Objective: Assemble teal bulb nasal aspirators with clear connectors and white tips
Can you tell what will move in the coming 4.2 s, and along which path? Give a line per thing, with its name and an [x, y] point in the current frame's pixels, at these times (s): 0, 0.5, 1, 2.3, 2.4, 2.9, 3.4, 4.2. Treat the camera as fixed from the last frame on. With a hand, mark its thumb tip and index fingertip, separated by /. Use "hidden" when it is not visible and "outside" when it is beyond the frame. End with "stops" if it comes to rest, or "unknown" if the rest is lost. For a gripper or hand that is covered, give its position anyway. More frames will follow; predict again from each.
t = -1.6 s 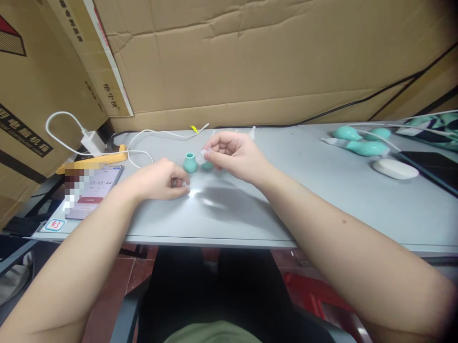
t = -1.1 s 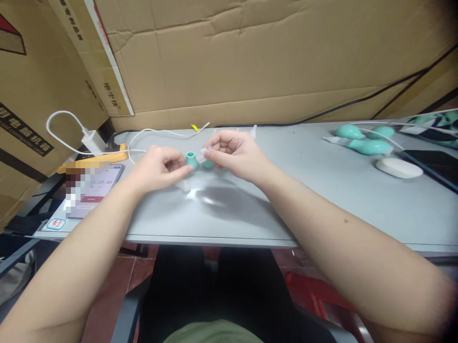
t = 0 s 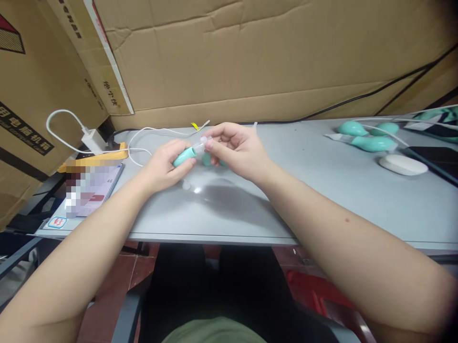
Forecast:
clear connector: [199, 148] [199, 150] [198, 156] [198, 159] [198, 159] [197, 159] [194, 156] [183, 150]
white pointed tip: [186, 185] [186, 185] [186, 185] [186, 185] [186, 185] [186, 185] [186, 185] [199, 183]
left hand: [194, 160]/[195, 155] [194, 158]/[191, 156] [191, 163]/[190, 159] [190, 163]/[186, 163] [190, 164]/[186, 162] [192, 164]/[185, 162] [194, 162]/[189, 163] [188, 156]/[182, 160]
right hand: [200, 143]/[203, 140] [197, 153]/[205, 148] [195, 169]/[205, 158] [191, 168]/[207, 161] [192, 167]/[205, 162] [190, 167]/[206, 162] [190, 161]/[197, 157] [203, 189]/[195, 189]

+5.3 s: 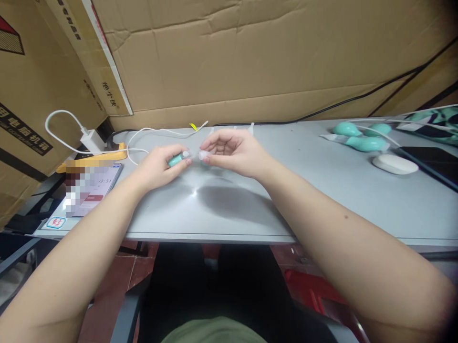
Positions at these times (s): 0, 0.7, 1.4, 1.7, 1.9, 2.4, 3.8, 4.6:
teal bulb: [175, 160] [178, 163] [178, 164] [178, 164] [178, 164] [178, 163] hidden [187, 159]
clear connector: [185, 154] [188, 157] [188, 158] [188, 159] [188, 159] [189, 159] [192, 161] [184, 148]
white pointed tip: [203, 154] [201, 154] [198, 157] [198, 158] [198, 159] [199, 157] [198, 162] [184, 138]
left hand: [190, 161]/[187, 162] [193, 163]/[192, 164] [191, 163]/[192, 161] [191, 163]/[192, 159] [191, 164]/[191, 159] [191, 162]/[191, 159] [195, 163]/[190, 158] [190, 159]/[187, 152]
right hand: [197, 162]/[203, 151] [196, 160]/[197, 153] [197, 159]/[194, 158] [199, 159]/[194, 160] [199, 160]/[194, 161] [197, 161]/[195, 159] [196, 161]/[205, 171] [253, 114]/[251, 118]

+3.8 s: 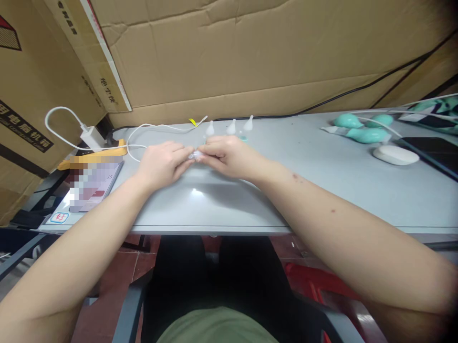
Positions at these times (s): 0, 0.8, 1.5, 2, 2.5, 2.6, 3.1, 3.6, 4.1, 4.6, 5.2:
teal bulb: hidden [187, 153] [196, 152] [196, 150] [194, 152] [194, 152] [192, 148] [192, 148] [192, 148] hidden hidden
clear connector: [191, 155] [184, 143] [188, 145] [192, 144] [185, 141] [184, 141] [188, 141] [188, 141] [188, 141] hidden hidden
white pointed tip: [198, 155] [183, 132] [190, 133] [196, 134] [185, 133] [184, 130] [190, 130] stops
teal bulb: hidden [239, 148] [239, 148] [240, 149] [250, 136] [252, 134] [254, 133] [221, 155] [226, 158] [221, 165] [222, 166]
clear connector: hidden [243, 136] [243, 136] [244, 136] [260, 122] [262, 120] [266, 119] [237, 146] [243, 148] [241, 154] [231, 150]
white pointed tip: [248, 125] [248, 125] [248, 125] [251, 126] [271, 110] [274, 108] [279, 107] [255, 136] [255, 142] [255, 141] [246, 142]
left hand: [194, 157]/[190, 153] [190, 154]/[186, 147] [194, 153]/[184, 150] [203, 154]/[187, 125] [195, 141]/[189, 133] [195, 144]/[185, 125] [200, 158]/[182, 115] [233, 156]/[228, 140] [235, 164]/[226, 170] [225, 169]/[223, 166] [217, 154]/[221, 145]
right hand: [195, 156]/[205, 165] [252, 107]/[250, 111] [235, 140]/[235, 135] [237, 140]/[242, 141] [244, 121]/[258, 127] [246, 119]/[260, 125] [249, 116]/[261, 120] [226, 152]/[232, 148] [233, 155]/[236, 155] [236, 156]/[235, 153] [227, 156]/[235, 146]

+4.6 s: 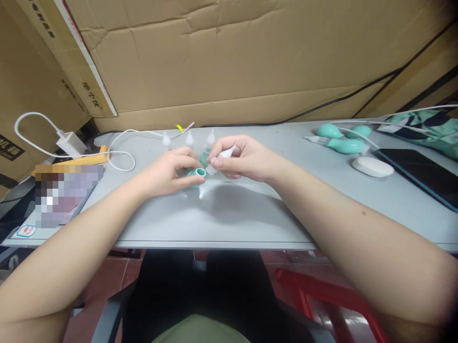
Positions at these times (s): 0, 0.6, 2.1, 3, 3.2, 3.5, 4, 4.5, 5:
clear connector: [212, 168] [204, 163] [188, 165] stops
white pointed tip: [225, 154] [218, 155] [198, 201] stops
left hand: [204, 178]/[204, 175] [195, 165]/[200, 154] [195, 167]/[198, 167] [197, 171]/[190, 172] [199, 172]/[188, 174] [200, 175]/[194, 176] [199, 175]/[192, 177] [202, 176]/[194, 178] [201, 178]/[192, 179]
right hand: [209, 168]/[213, 163] [199, 169]/[212, 156] [203, 162]/[204, 170] [204, 165]/[208, 169] [200, 167]/[208, 170] [199, 169]/[210, 170] [203, 167]/[206, 172] [199, 169]/[210, 172] [202, 171]/[206, 174]

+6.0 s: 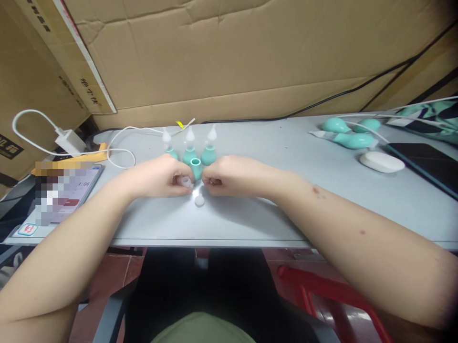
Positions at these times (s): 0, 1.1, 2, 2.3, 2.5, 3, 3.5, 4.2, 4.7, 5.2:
white pointed tip: [199, 200] [200, 164] [199, 151] [201, 157] [202, 158] [200, 152] [199, 152] [198, 150] [194, 164] [189, 196]
left hand: [187, 190]/[185, 191] [212, 177]/[196, 162] [207, 157]/[201, 151] [204, 164]/[203, 158] [205, 166]/[204, 158] [201, 158]/[204, 155] [202, 157]/[203, 154] [207, 157]/[203, 147] [194, 169]/[197, 170] [181, 196]/[185, 202]
right hand: [215, 186]/[220, 189] [190, 180]/[206, 166] [195, 156]/[200, 153] [193, 171]/[205, 159] [197, 172]/[209, 157] [200, 150]/[208, 151] [193, 149]/[201, 149] [195, 149]/[200, 147] [201, 173]/[211, 164] [212, 191]/[210, 197]

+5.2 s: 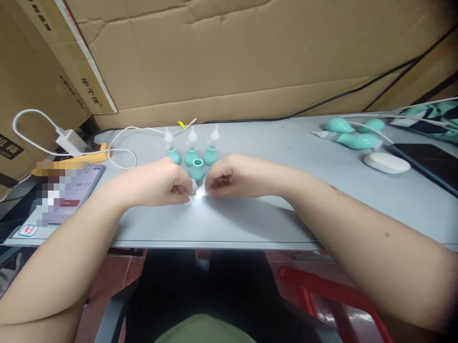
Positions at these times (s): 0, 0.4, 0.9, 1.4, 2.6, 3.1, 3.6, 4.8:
teal bulb: [210, 156] [210, 156] [210, 156] [224, 137] [214, 145] [222, 170] stops
clear connector: [213, 144] [213, 144] [213, 144] [247, 123] [242, 118] [238, 126] [225, 139] [196, 146]
white pointed tip: [215, 133] [215, 133] [215, 133] [271, 113] [258, 107] [251, 116] [243, 127] [223, 194]
left hand: [183, 197]/[187, 203] [188, 196]/[192, 199] [199, 176]/[194, 175] [200, 155]/[202, 137] [226, 152]/[226, 144] [218, 169]/[216, 171] [229, 159]/[228, 143] [202, 154]/[202, 150]
right hand: [214, 192]/[212, 198] [210, 198]/[205, 201] [215, 135]/[221, 117] [237, 112]/[248, 124] [241, 99]/[250, 112] [227, 121]/[238, 124] [220, 141]/[226, 135] [231, 199]/[228, 206]

